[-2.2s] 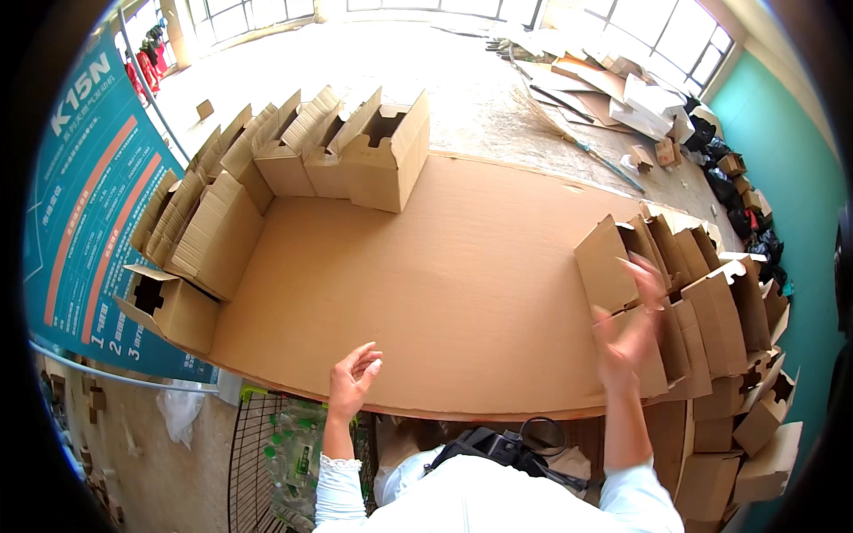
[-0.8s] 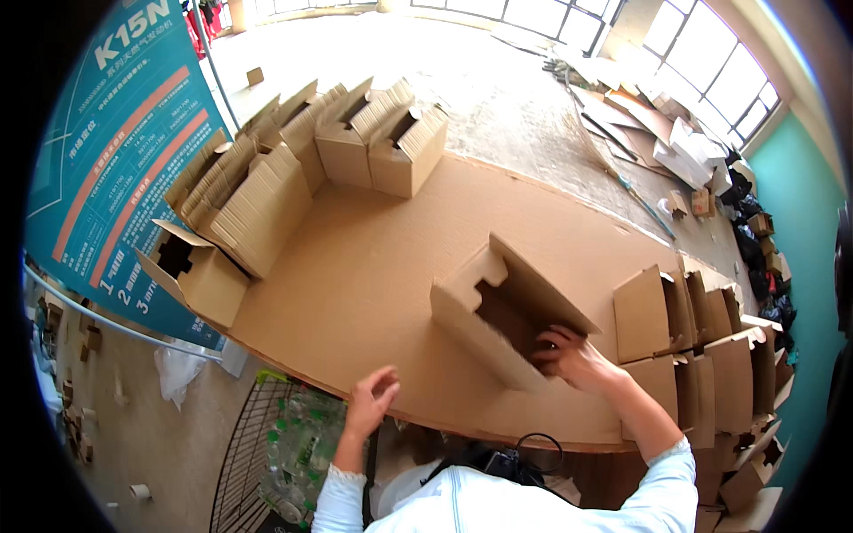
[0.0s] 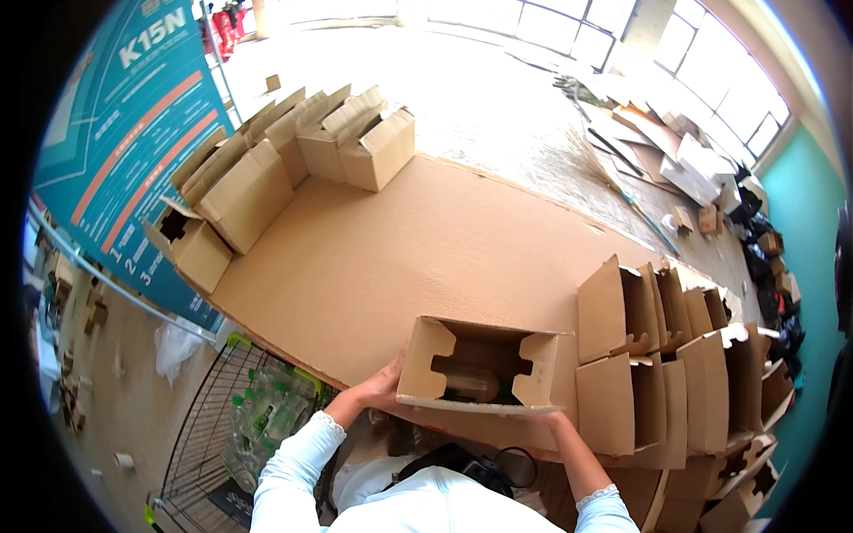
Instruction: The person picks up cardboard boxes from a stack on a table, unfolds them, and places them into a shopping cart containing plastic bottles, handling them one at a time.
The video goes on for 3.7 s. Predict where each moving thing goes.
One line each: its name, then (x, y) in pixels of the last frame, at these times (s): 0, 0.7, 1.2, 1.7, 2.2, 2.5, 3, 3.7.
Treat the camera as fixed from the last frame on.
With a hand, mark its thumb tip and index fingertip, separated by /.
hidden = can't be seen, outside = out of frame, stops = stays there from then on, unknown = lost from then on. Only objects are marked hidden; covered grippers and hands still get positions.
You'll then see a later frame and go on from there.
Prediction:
open brown cardboard box: (482, 366) (290, 401) (235, 433) (226, 469) (188, 428) (255, 376) (449, 337) (504, 343)
left hand: (415, 406)/(413, 340) (307, 486)/(277, 437) (246, 484)/(262, 474) (216, 501)/(248, 498) (212, 501)/(224, 480) (270, 468)/(256, 427) (371, 380)/(375, 365) (424, 347)/(430, 331)
right hand: (508, 404)/(508, 392) (382, 425)/(375, 408) (264, 404)/(298, 418) (239, 437)/(278, 445) (260, 440)/(281, 420) (356, 411)/(345, 361) (493, 407)/(514, 363) (508, 423)/(514, 395)

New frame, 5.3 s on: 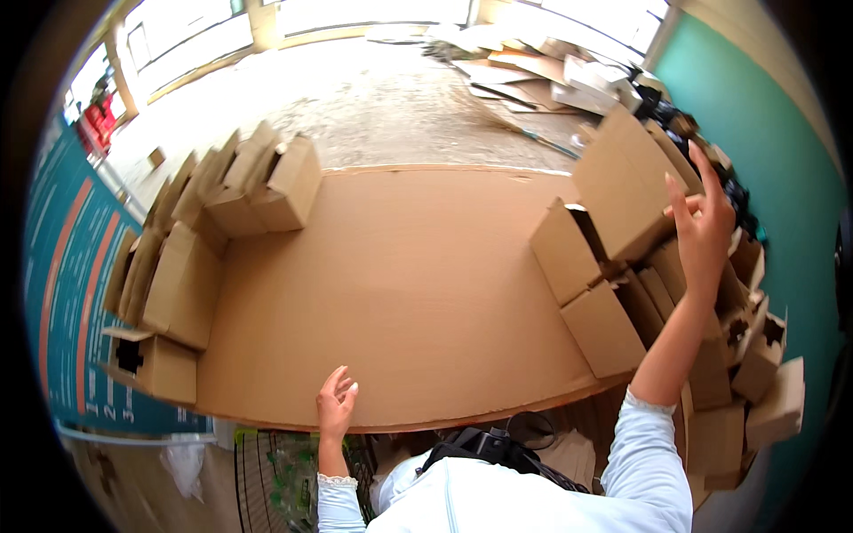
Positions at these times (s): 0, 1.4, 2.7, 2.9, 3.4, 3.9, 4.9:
open brown cardboard box: (153, 365) (170, 370) (423, 370) (428, 370) (407, 390) (310, 494) (306, 508)
left hand: (355, 386)/(345, 367) (194, 390)/(193, 388) (344, 355)/(351, 349) (361, 364)/(371, 359) (331, 420)/(343, 408) (298, 526)/(308, 512) outside
right hand: (670, 180)/(691, 148) (397, 401)/(379, 373) (481, 422)/(483, 365) (488, 418)/(483, 362) (493, 422)/(459, 384) (354, 471)/(319, 428) (307, 479)/(335, 486)

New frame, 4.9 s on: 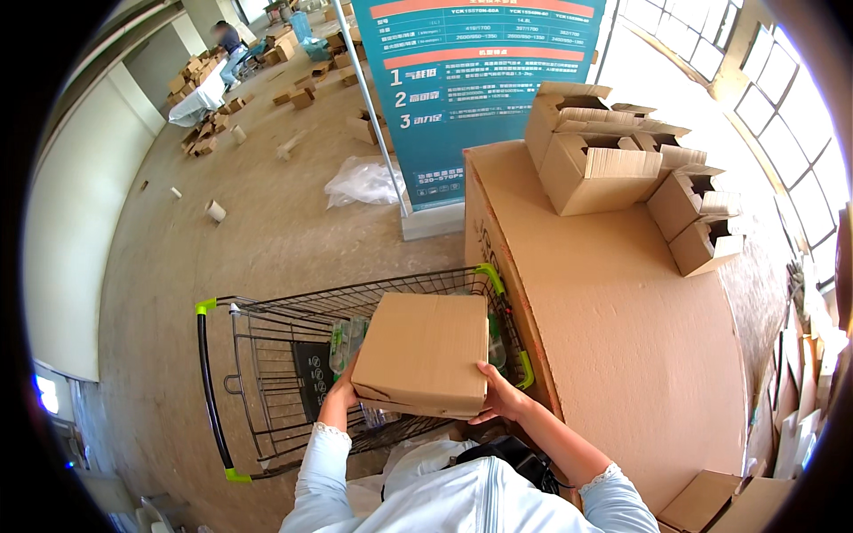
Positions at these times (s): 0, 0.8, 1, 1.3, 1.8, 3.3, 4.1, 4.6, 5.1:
open brown cardboard box: (424, 354) (436, 337) (498, 348) (600, 384) (650, 438) (672, 499) (703, 472) (710, 458) (743, 431)
left hand: (359, 348)/(371, 351) (345, 349)/(360, 337) (399, 345)/(408, 333) (529, 366)/(536, 361) (626, 406)/(623, 396) (587, 394)/(587, 385) (587, 408)/(599, 403) (584, 410)/(595, 409) (580, 411)/(595, 407)
right hand: (482, 362)/(463, 380) (513, 418)/(526, 355) (567, 444)/(585, 376) (623, 479)/(659, 426) (604, 520)/(665, 506) (616, 520)/outside (673, 511)/(705, 493) (682, 489)/(696, 488) (742, 417)/(750, 421)

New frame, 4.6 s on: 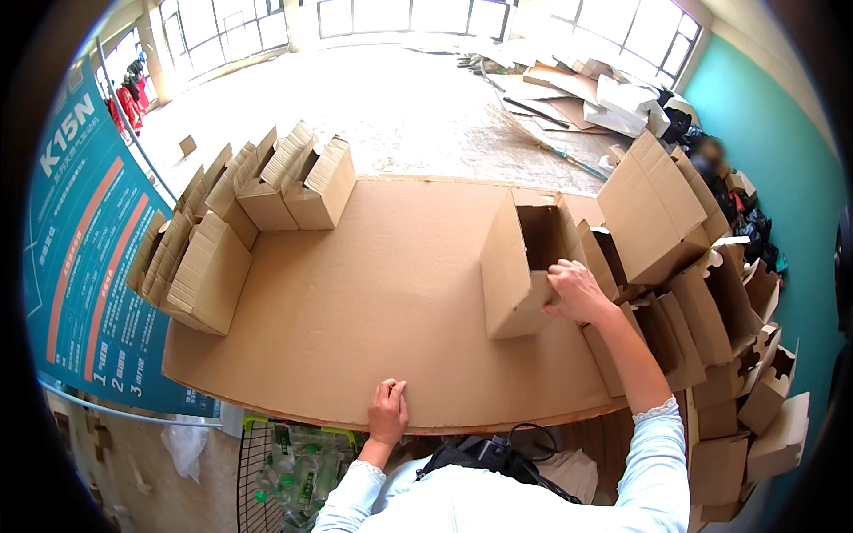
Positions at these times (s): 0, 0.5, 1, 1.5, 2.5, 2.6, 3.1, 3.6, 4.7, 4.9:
open brown cardboard box: (530, 264) (528, 208) (561, 191) (554, 188) stops
open brown cardboard box: (207, 273) (207, 273) (207, 273) (207, 273) (206, 277) (211, 287) (290, 382) (338, 386) outside outside
left hand: (401, 396)/(403, 384) (402, 398)/(403, 384) (405, 402)/(406, 386) (409, 398)/(408, 383) (201, 302)/(202, 323) (206, 313)/(208, 336) (306, 444)/(308, 438) (332, 459)/(276, 414) outside outside
right hand: (547, 308)/(556, 290) (512, 204)/(522, 194) (563, 165)/(564, 164) (525, 158)/(537, 145) (448, 363)/(445, 346) (443, 366)/(439, 348) (401, 384)/(388, 331) (413, 391)/(392, 368) (322, 512)/(349, 503) (316, 530)/(363, 531)

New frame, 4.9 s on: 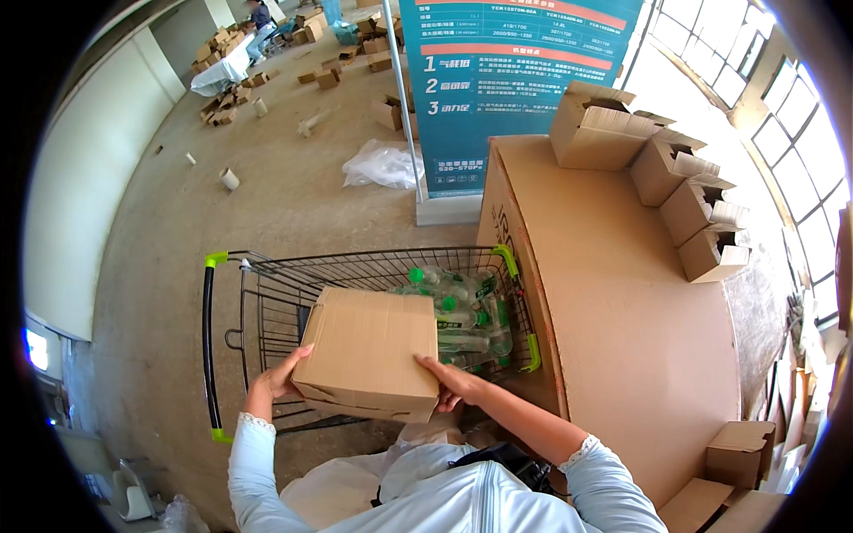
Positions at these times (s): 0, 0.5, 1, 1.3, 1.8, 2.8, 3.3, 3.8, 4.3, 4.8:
open brown cardboard box: (369, 353) (339, 334) (538, 338) (648, 404) (695, 471) (702, 478) stops
small open brown cardboard box: (714, 253) (714, 253) (714, 253) (714, 253) (714, 253) (716, 259) (714, 267) (655, 360) (621, 361) (571, 349)
left hand: (308, 346)/(319, 352) (269, 324)/(276, 333) (416, 386)/(425, 348) (544, 399)/(561, 371) (668, 429)/(695, 406) (712, 259)/(708, 249) (711, 270)/(701, 278) (630, 377)/(609, 381) (576, 392)/(587, 326) (528, 394)/(513, 337)
right hand: (422, 354)/(426, 397) (388, 360)/(391, 404) (547, 418)/(565, 380) (597, 471)/(649, 440) (617, 499)/(641, 503) (583, 456)/(614, 446) (579, 460)/(610, 449) (612, 445)/(656, 427) (623, 404)/(633, 379) (591, 398)/(593, 380)

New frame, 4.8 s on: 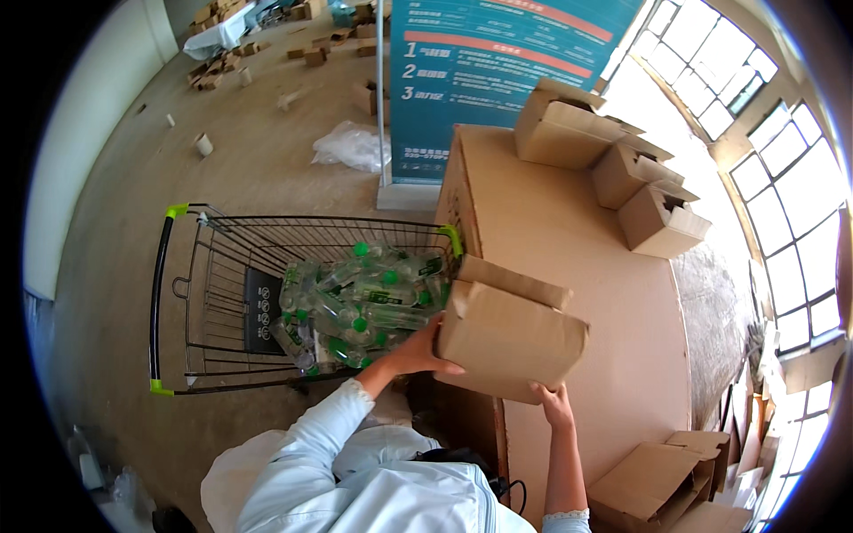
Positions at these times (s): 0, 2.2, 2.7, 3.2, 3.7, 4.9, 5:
small open brown cardboard box: (510, 333) outside (712, 514) (706, 478) stops
open brown cardboard box: (661, 221) (661, 221) (661, 221) (661, 221) (663, 220) (561, 356) (574, 349)
left hand: (460, 371)/(451, 313) (541, 466)/(563, 450) (548, 418)/(568, 397) (632, 243)/(633, 234) (666, 230)/(660, 234) (496, 343)/(531, 277) (503, 356)/(538, 287)
right hand: (528, 386)/(532, 370) outside (672, 519)/outside (566, 455)/(604, 450) (503, 454)/(551, 446) (560, 422)/(571, 396) (572, 422)/(577, 395)

